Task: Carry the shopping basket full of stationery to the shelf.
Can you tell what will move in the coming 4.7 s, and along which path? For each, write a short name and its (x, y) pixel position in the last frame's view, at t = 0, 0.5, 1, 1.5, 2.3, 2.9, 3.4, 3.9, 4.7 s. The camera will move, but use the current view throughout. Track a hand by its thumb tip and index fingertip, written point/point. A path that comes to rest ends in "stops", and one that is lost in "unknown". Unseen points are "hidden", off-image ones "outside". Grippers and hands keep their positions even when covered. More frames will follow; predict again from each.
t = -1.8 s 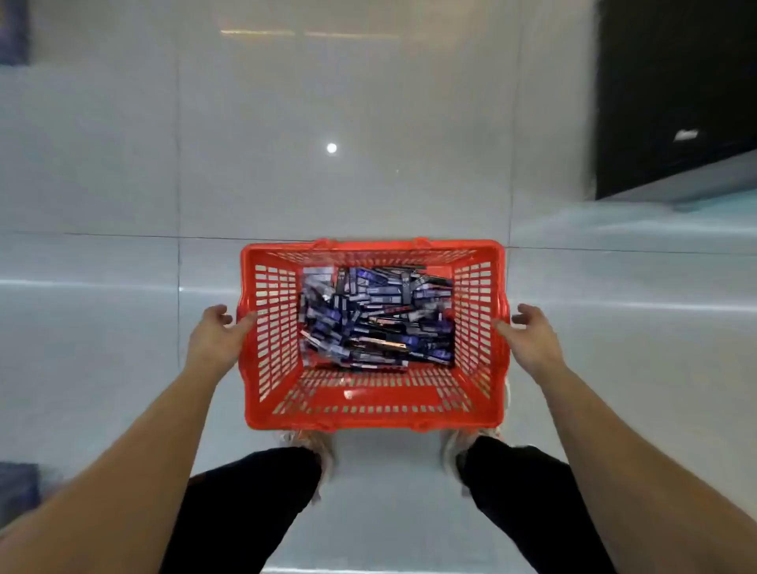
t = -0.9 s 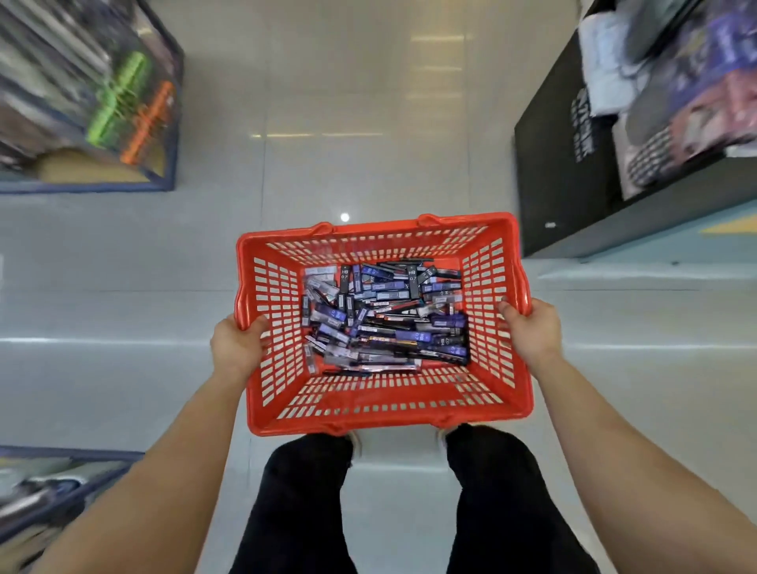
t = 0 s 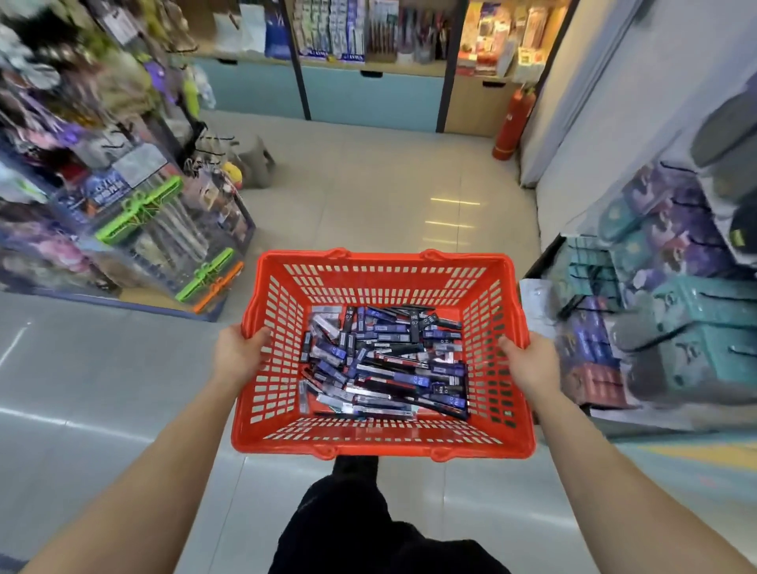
red shopping basket: (383, 355) (351, 184) (345, 85) (311, 22) outside outside outside outside (235, 80)
left hand: (268, 327)/(263, 331) (257, 168)/(255, 176) (267, 83)/(265, 91) (248, 26)/(248, 34) outside outside outside outside (202, 74)/(200, 78)
right hand: (501, 336)/(501, 342) (440, 165)/(444, 173) (411, 61)/(414, 69) (363, 2)/(367, 10) outside outside outside outside (267, 78)/(270, 82)

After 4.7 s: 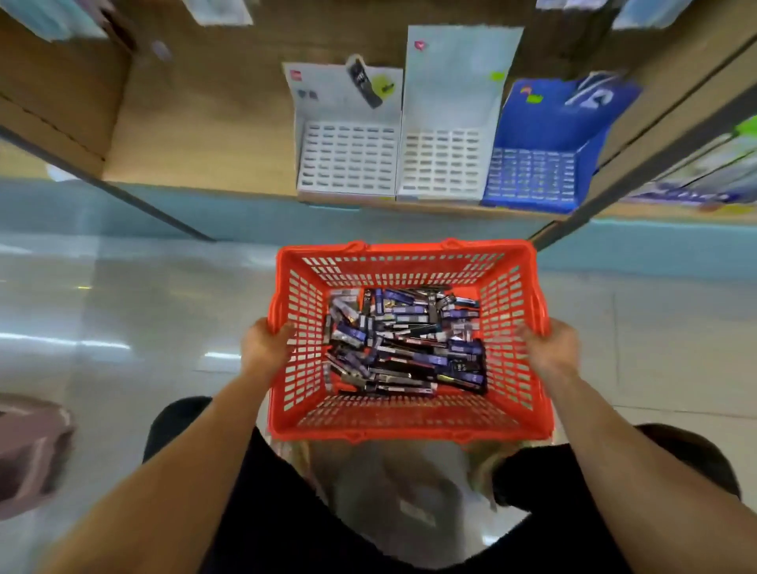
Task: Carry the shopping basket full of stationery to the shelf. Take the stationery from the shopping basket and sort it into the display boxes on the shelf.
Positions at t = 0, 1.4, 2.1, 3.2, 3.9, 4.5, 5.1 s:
red shopping basket: (408, 342) (404, 326) stops
bunch of dark pencil lead cases: hidden hidden hidden (396, 316) (394, 308) (399, 301) (392, 300)
small purple pencil lead case: hidden hidden hidden hidden (416, 322) (404, 325) (401, 302)
left hand: (290, 323)/(281, 326) (388, 340)/(372, 311) (404, 331)/(404, 300) (396, 325)/(393, 301) (395, 309)/(395, 304) (396, 306)/(399, 304) (400, 304)/(397, 298)
right hand: (517, 325)/(522, 328) (423, 342)/(440, 308) (410, 338)/(411, 301) (396, 328)/(400, 311) (405, 306)/(406, 298) (400, 316)/(401, 303) (405, 311)/(404, 304)

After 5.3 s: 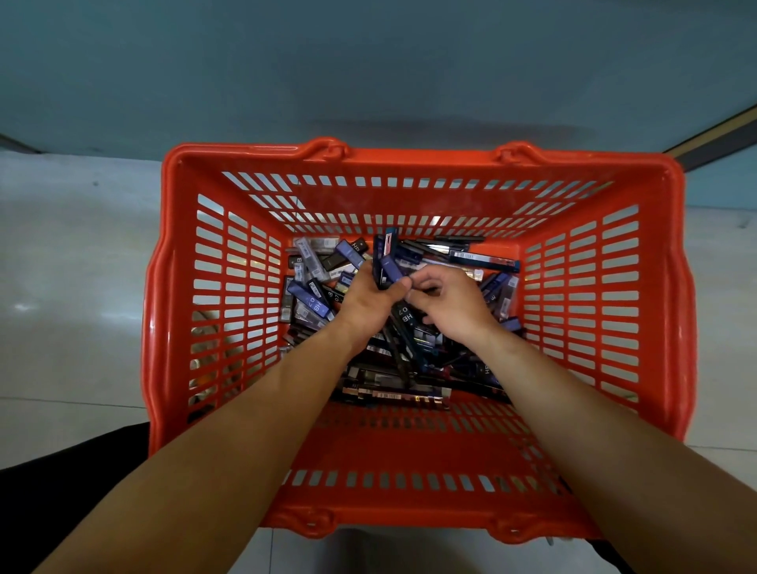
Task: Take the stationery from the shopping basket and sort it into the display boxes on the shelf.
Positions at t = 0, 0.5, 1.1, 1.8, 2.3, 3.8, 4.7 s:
bunch of dark pencil lead cases: (384, 263) (375, 259) (365, 253) (321, 258) (306, 269) hidden hidden
small purple pencil lead case: (394, 271) (426, 291) (417, 298) (373, 319) (384, 323) (635, 216) hidden
left hand: (407, 277)/(395, 266) (391, 269)/(385, 263) (385, 262)/(381, 273) (337, 269)/(329, 268) (326, 275)/(318, 277) (317, 102)/(250, 225) unknown
right hand: (403, 290)/(404, 287) (434, 288)/(427, 289) (412, 308)/(405, 311) (351, 339)/(360, 334) (369, 353)/(380, 304) unknown

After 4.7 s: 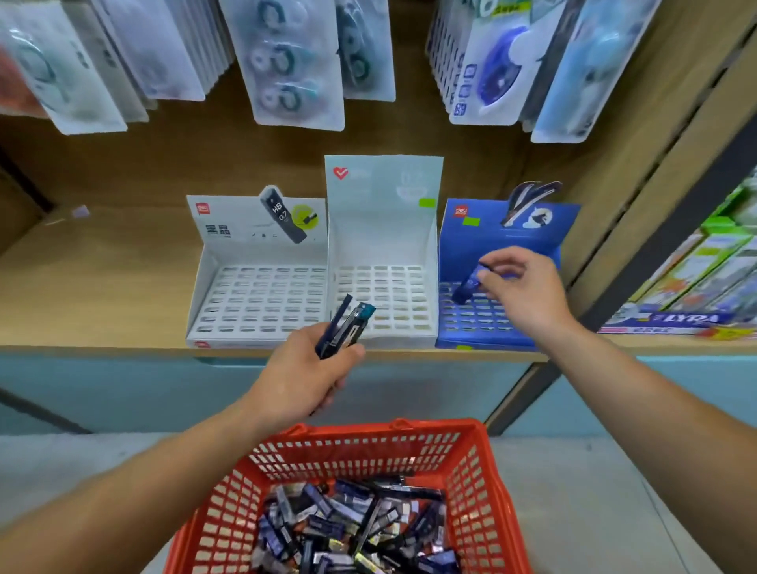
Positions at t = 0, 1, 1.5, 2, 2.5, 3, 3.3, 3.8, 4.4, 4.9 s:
bunch of dark pencil lead cases: (342, 331) (157, 328) (131, 326) (128, 327) (163, 326) (207, 314) (278, 325) (300, 323) (278, 321) (275, 322)
small purple pencil lead case: (470, 285) (228, 257) stops
black pencil lead case: hidden (182, 332) (159, 329) (158, 328) (195, 334) (271, 300) (328, 314) (360, 307) (358, 246) (345, 247)
teal pencil lead case: (357, 323) (167, 311) (137, 311) (135, 312) (175, 308) (222, 304) (289, 317) (310, 318) (287, 311) (285, 313)
left hand: (361, 343)/(343, 357) (193, 328)/(184, 338) (164, 327)/(163, 329) (159, 326)/(155, 331) (198, 325)/(198, 329) (239, 324)/(237, 328) (313, 348)/(283, 351) (333, 346)/(311, 343) (293, 335)/(294, 332) (292, 329)/(290, 345)
right hand: (477, 270)/(479, 263) (232, 246)/(227, 240) (230, 249)/(222, 242) (225, 249)/(219, 239) (194, 311)/(190, 308) (272, 290)/(276, 273) (323, 293)/(327, 285) (373, 279)/(375, 274) (369, 235)/(363, 227) (353, 229)/(343, 221)

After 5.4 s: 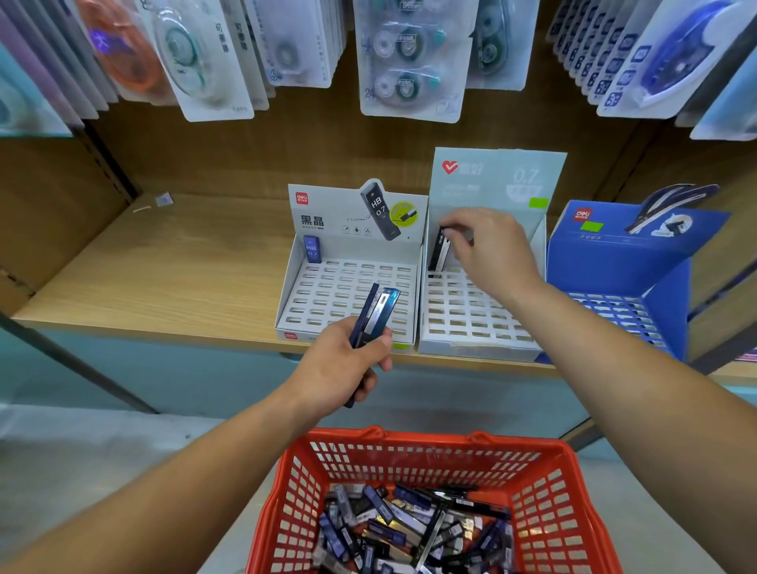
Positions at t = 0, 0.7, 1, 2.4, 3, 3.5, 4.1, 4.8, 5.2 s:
bunch of dark pencil lead cases: (370, 322) (414, 325) (416, 327) (504, 302) (526, 280) (525, 279) (525, 280) (410, 260) (434, 236)
black pencil lead case: (440, 250) (440, 248) (440, 248) (440, 248) (440, 248) (440, 248) (440, 248) (440, 248) (578, 237)
teal pencil lead case: (383, 312) (443, 321) (453, 324) (598, 284) (584, 274) (565, 269) (557, 270) stops
left hand: (391, 331)/(389, 337) (447, 343)/(452, 337) (447, 342)/(456, 338) (528, 336)/(516, 325) (555, 313)/(533, 305) (550, 313)/(532, 307) (553, 312)/(533, 306) (425, 281)/(416, 282) (461, 259)/(447, 257)
right hand: (449, 228)/(437, 221) (461, 307)/(442, 300) (471, 310)/(462, 312) (625, 265)/(619, 261) (600, 266)/(590, 258) (577, 254)/(567, 242) (561, 258)/(563, 270) (442, 243)/(442, 230) (593, 217)/(598, 204)

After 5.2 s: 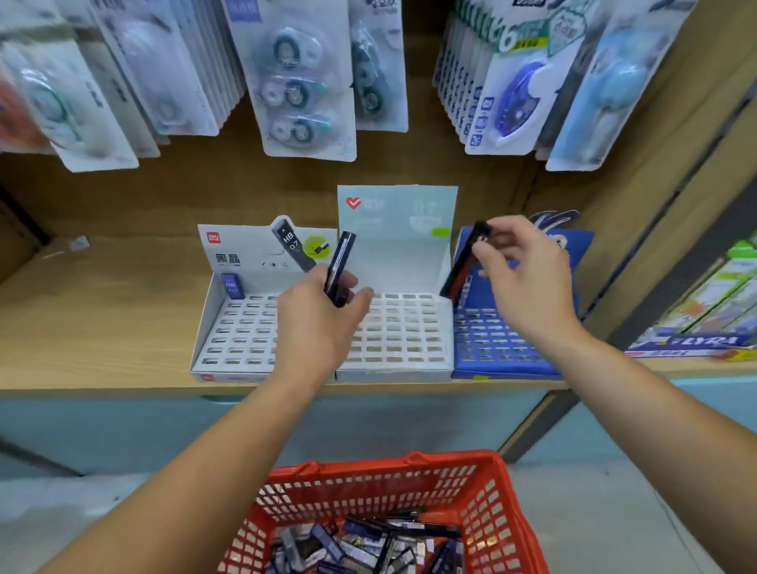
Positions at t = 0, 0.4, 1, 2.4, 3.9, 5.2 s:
bunch of dark pencil lead cases: (339, 267) (445, 299) (442, 300) (449, 302) (347, 365) (443, 324)
black pencil lead case: (465, 260) (499, 289) (490, 289) (477, 289) stops
navy pencil lead case: hidden hidden hidden hidden (391, 363) (514, 286)
left hand: (367, 288)/(353, 287) (465, 329)/(447, 322) (465, 329)/(444, 322) (461, 340)/(446, 329) (383, 347)/(386, 366) (470, 341)/(444, 322)
right hand: (476, 242)/(476, 231) (509, 280)/(510, 271) (503, 276)/(496, 261) (486, 280)/(488, 293) (412, 368)/(408, 397) (516, 285)/(515, 286)

